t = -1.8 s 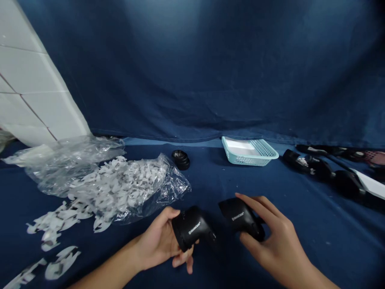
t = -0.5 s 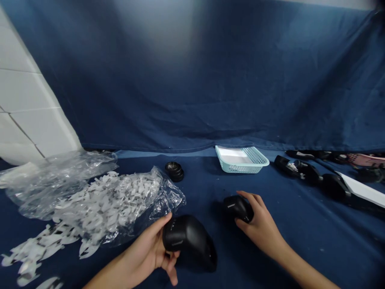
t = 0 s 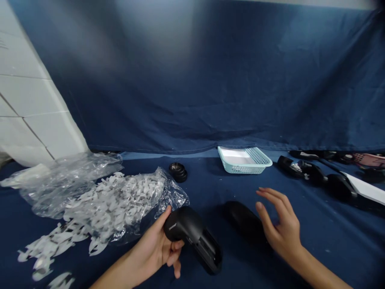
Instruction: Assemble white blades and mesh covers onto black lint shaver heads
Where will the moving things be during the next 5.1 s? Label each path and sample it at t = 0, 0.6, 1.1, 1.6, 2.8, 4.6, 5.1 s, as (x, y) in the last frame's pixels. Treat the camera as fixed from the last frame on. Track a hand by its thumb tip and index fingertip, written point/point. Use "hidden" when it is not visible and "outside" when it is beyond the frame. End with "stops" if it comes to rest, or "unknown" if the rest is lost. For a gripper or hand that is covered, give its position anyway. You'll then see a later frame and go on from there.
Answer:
black lint shaver with mesh cover: (194, 236) (202, 230) (204, 229) (207, 233) (203, 232) (160, 177) (155, 188)
left hand: (172, 205)/(185, 236) (168, 216)/(200, 248) (175, 218)/(199, 251) (183, 234)/(187, 209) (180, 243)/(187, 209) (153, 178)/(156, 176) (151, 204)/(148, 180)
right hand: (259, 208)/(256, 198) (233, 244)/(225, 238) (235, 236)/(226, 234) (230, 223)/(225, 236) (228, 243)/(226, 253) unknown

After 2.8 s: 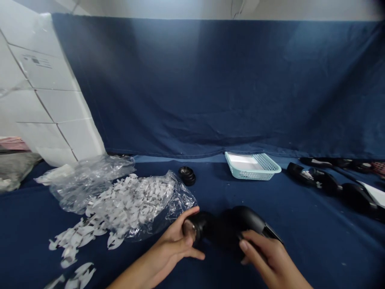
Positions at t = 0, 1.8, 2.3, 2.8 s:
black lint shaver with mesh cover: (214, 231) (170, 181) (163, 192) (163, 236)
left hand: (193, 240)/(198, 210) (166, 180)/(168, 178) (165, 203)/(162, 180) (166, 236)/(169, 202)

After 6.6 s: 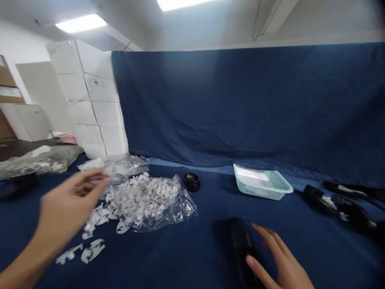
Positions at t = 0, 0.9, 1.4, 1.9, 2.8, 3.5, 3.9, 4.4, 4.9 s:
black lint shaver body: hidden (233, 261) (231, 271) (227, 273) (220, 280) (221, 286) outside outside outside
white plastic blade: (102, 177) (214, 240) (217, 251) (219, 259) (219, 259) (222, 263) (221, 263) (221, 263) (222, 270)
left hand: (113, 181)/(108, 175) (211, 239)/(212, 237) (212, 242)/(213, 244) (217, 250)/(218, 252) (215, 247)/(214, 258) (215, 252)/(219, 261) (215, 251)/(217, 262) (216, 252)/(218, 263) (216, 260)/(220, 269)

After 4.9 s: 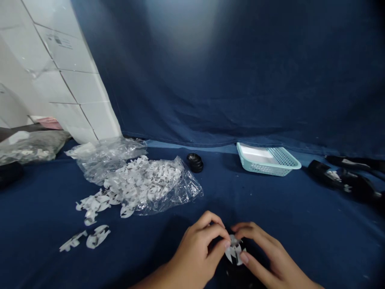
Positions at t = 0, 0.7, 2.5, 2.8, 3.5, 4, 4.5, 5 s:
black lint shaver body: (235, 273) (236, 275) (234, 267) (234, 268) (232, 261) (223, 248) (220, 242) (222, 242)
white plastic blade: (235, 250) (237, 252) (238, 249) (237, 247) (238, 247) stops
left hand: (228, 242)/(233, 249) (231, 245)/(232, 235) (233, 255)/(239, 245) (234, 244)/(243, 239) outside/(232, 222) (241, 279)/(232, 227) (234, 276)/(231, 223) (238, 274)/(233, 226)
right hand: (242, 254)/(235, 243) (247, 261)/(240, 253) (247, 270)/(243, 257) (247, 264)/(244, 255) (256, 251)/(242, 253) (249, 247)/(245, 239) (246, 246)/(243, 248) (248, 248)/(247, 255)

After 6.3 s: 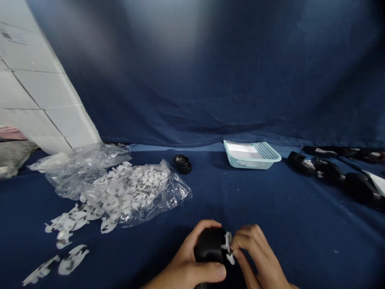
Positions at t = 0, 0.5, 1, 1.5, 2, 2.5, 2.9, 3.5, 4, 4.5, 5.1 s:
black lint shaver body: (211, 248) (211, 252) (218, 273) (215, 276) (202, 259) (206, 272) (207, 272) (199, 266) (193, 261) (193, 258) (198, 270)
white plastic blade: (229, 247) (228, 248) (233, 258) (231, 261) (218, 248) (222, 256) (224, 258) (218, 255) (214, 251) (211, 247) (218, 254)
left hand: (226, 280)/(222, 230) (229, 280)/(219, 229) (222, 285)/(218, 245) (216, 280)/(219, 249) (209, 263)/(205, 232) (218, 288)/(209, 246) outside/(210, 247) outside/(203, 236) outside/(203, 231) (209, 281)/(202, 231) (211, 281)/(207, 241)
right hand: (240, 249)/(233, 253) (235, 245)/(235, 257) (234, 251)/(236, 268) (238, 253)/(235, 261) (236, 255)/(223, 262) (232, 253)/(223, 262) (234, 250)/(228, 263) (230, 248)/(220, 260) (229, 249)/(220, 261) (220, 244)/(217, 256) (219, 244)/(225, 251)

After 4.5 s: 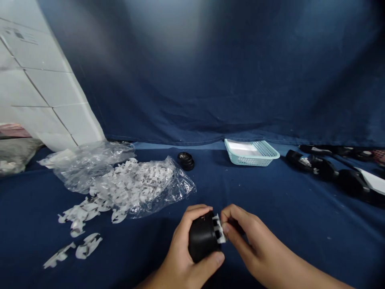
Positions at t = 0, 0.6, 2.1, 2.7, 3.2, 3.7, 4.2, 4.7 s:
black lint shaver body: (203, 238) (209, 247) (198, 231) (199, 230) (202, 240) (203, 242) (202, 244) (201, 246)
white plastic blade: (219, 229) (226, 233) (215, 222) (214, 216) (222, 203) (228, 196) (215, 210) (215, 214)
left hand: (217, 257)/(211, 215) (220, 257)/(217, 221) (217, 247)/(205, 203) (216, 242)/(206, 203) (206, 218)/(203, 202) (200, 208)/(210, 209) (196, 208)/(208, 207) (195, 206)/(215, 208)
right hand: (226, 227)/(224, 236) (227, 225)/(232, 230) (224, 215)/(225, 231) (222, 213)/(221, 223) (225, 196)/(223, 210) (226, 192)/(228, 209) (221, 204)/(221, 218) (220, 209)/(219, 218)

